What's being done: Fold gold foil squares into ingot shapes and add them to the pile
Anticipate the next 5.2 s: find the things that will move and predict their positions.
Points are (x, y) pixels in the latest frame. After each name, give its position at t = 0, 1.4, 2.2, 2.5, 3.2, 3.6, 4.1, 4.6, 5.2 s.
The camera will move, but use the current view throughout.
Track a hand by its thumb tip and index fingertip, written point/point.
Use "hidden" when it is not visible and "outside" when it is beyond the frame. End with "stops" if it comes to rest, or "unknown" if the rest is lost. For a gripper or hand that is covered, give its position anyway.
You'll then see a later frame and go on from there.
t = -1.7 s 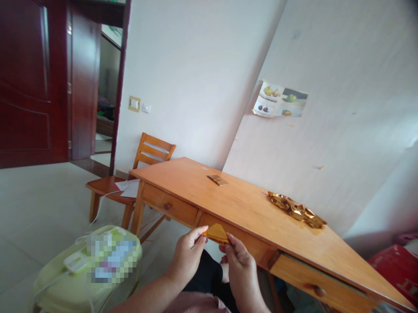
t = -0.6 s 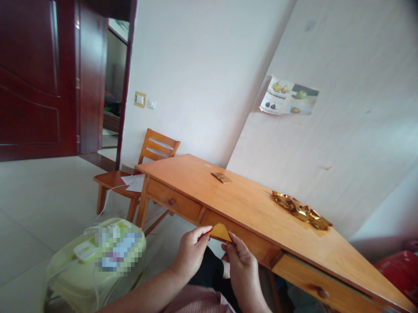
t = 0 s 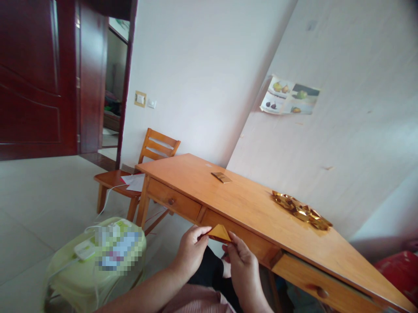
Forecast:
folded gold foil ingot: (219, 233) (219, 236) (218, 249) (219, 250) (216, 240) (215, 237) (216, 237) (217, 239) (223, 238)
left hand: (207, 236)/(213, 229) (208, 236)/(214, 232) (211, 242)/(215, 244) unknown
right hand: (229, 243)/(227, 235) (231, 245)/(230, 254) (232, 245)/(231, 259) (233, 245)/(231, 258) (232, 240)/(229, 252) (230, 241)/(226, 245) (231, 241)/(228, 245) (232, 241)/(229, 245) (235, 241)/(236, 244)

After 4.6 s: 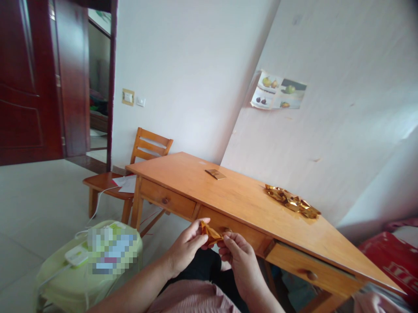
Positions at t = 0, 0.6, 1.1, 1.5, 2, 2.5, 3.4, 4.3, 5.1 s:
left hand: (209, 235)/(211, 221) (206, 238)/(208, 229) (207, 232)/(208, 231) (206, 232)/(209, 225) (205, 232)/(209, 225) (205, 233)/(208, 232) (204, 236)/(203, 238) (202, 234)/(204, 236) (209, 240)/(209, 248)
right hand: (225, 235)/(223, 239) (229, 235)/(230, 237) (225, 235)/(223, 233) (224, 236)/(220, 233) (223, 238)/(220, 232) (224, 239)/(222, 246) (226, 242)/(224, 254) (224, 241)/(223, 241) (220, 240)/(217, 248)

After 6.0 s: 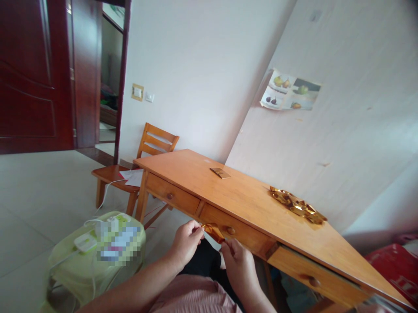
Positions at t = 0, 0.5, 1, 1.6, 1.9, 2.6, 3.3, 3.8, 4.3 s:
left hand: (205, 227)/(203, 234) (205, 231)/(208, 233) (206, 231)/(207, 235) (213, 230)/(213, 227) (215, 230)/(216, 230) (219, 234)/(219, 235) (219, 240)/(220, 231) stops
right hand: (226, 243)/(223, 254) (228, 244)/(226, 256) (228, 241)/(227, 255) (228, 235)/(225, 240) (224, 238)/(221, 239) (224, 238)/(224, 240) (224, 238)/(225, 240) (226, 237)/(228, 240) (231, 233)/(228, 239)

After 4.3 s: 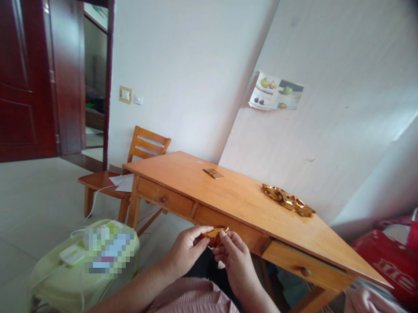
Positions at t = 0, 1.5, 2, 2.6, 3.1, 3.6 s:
folded gold foil ingot: (215, 235) (212, 235) (211, 233) (212, 233) (211, 233) (209, 229)
left hand: (211, 239)/(215, 230) (203, 230)/(204, 225) (204, 233)/(206, 227) (203, 231)/(206, 226) (203, 231)/(205, 225) (201, 228)/(202, 222)
right hand: (223, 232)/(221, 238) (219, 238)/(220, 233) (219, 238)/(217, 234) (220, 237)/(219, 232) (219, 240)/(216, 235) (218, 240)/(217, 239)

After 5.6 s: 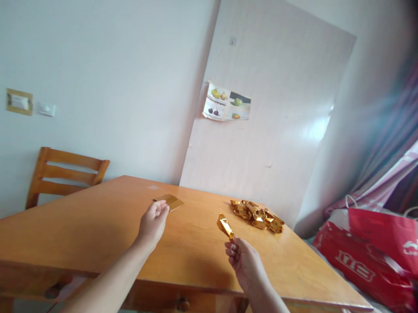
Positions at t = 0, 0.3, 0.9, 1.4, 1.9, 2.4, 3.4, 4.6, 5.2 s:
folded gold foil ingot: (225, 227) (236, 218) (239, 214) (241, 211) stops
gold foil square with white back: hidden hidden hidden hidden hidden (174, 202) (171, 199) (199, 219) (202, 221)
left hand: (167, 206)/(166, 203) (168, 201)/(166, 199) (163, 204)/(163, 203) (164, 204)/(164, 204) (164, 202)/(162, 200) (169, 205)/(166, 205) (168, 202)/(167, 206) (194, 211)/(191, 217) (176, 209)/(174, 207)
right hand: (233, 236)/(231, 241) (241, 225)/(242, 230) unknown

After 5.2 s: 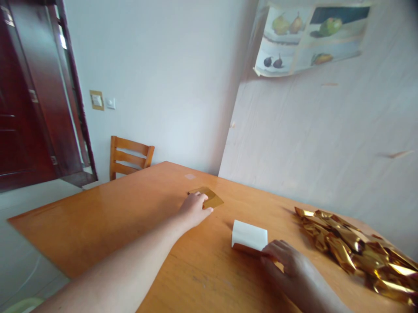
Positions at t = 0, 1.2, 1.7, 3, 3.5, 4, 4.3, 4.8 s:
left hand: (213, 210)/(210, 206) (205, 199)/(206, 207) (203, 201)/(206, 204) (235, 246)/(231, 251) (234, 246)/(233, 251) (234, 239)/(234, 249) (235, 256)/(230, 257) (238, 254)/(227, 256)
right hand: (266, 258)/(263, 265) (266, 260)/(262, 267) (266, 260)/(262, 267) (267, 261)/(264, 261) (266, 255)/(270, 268) (263, 258)/(267, 271) (263, 263)/(267, 275) (266, 268)/(270, 278)

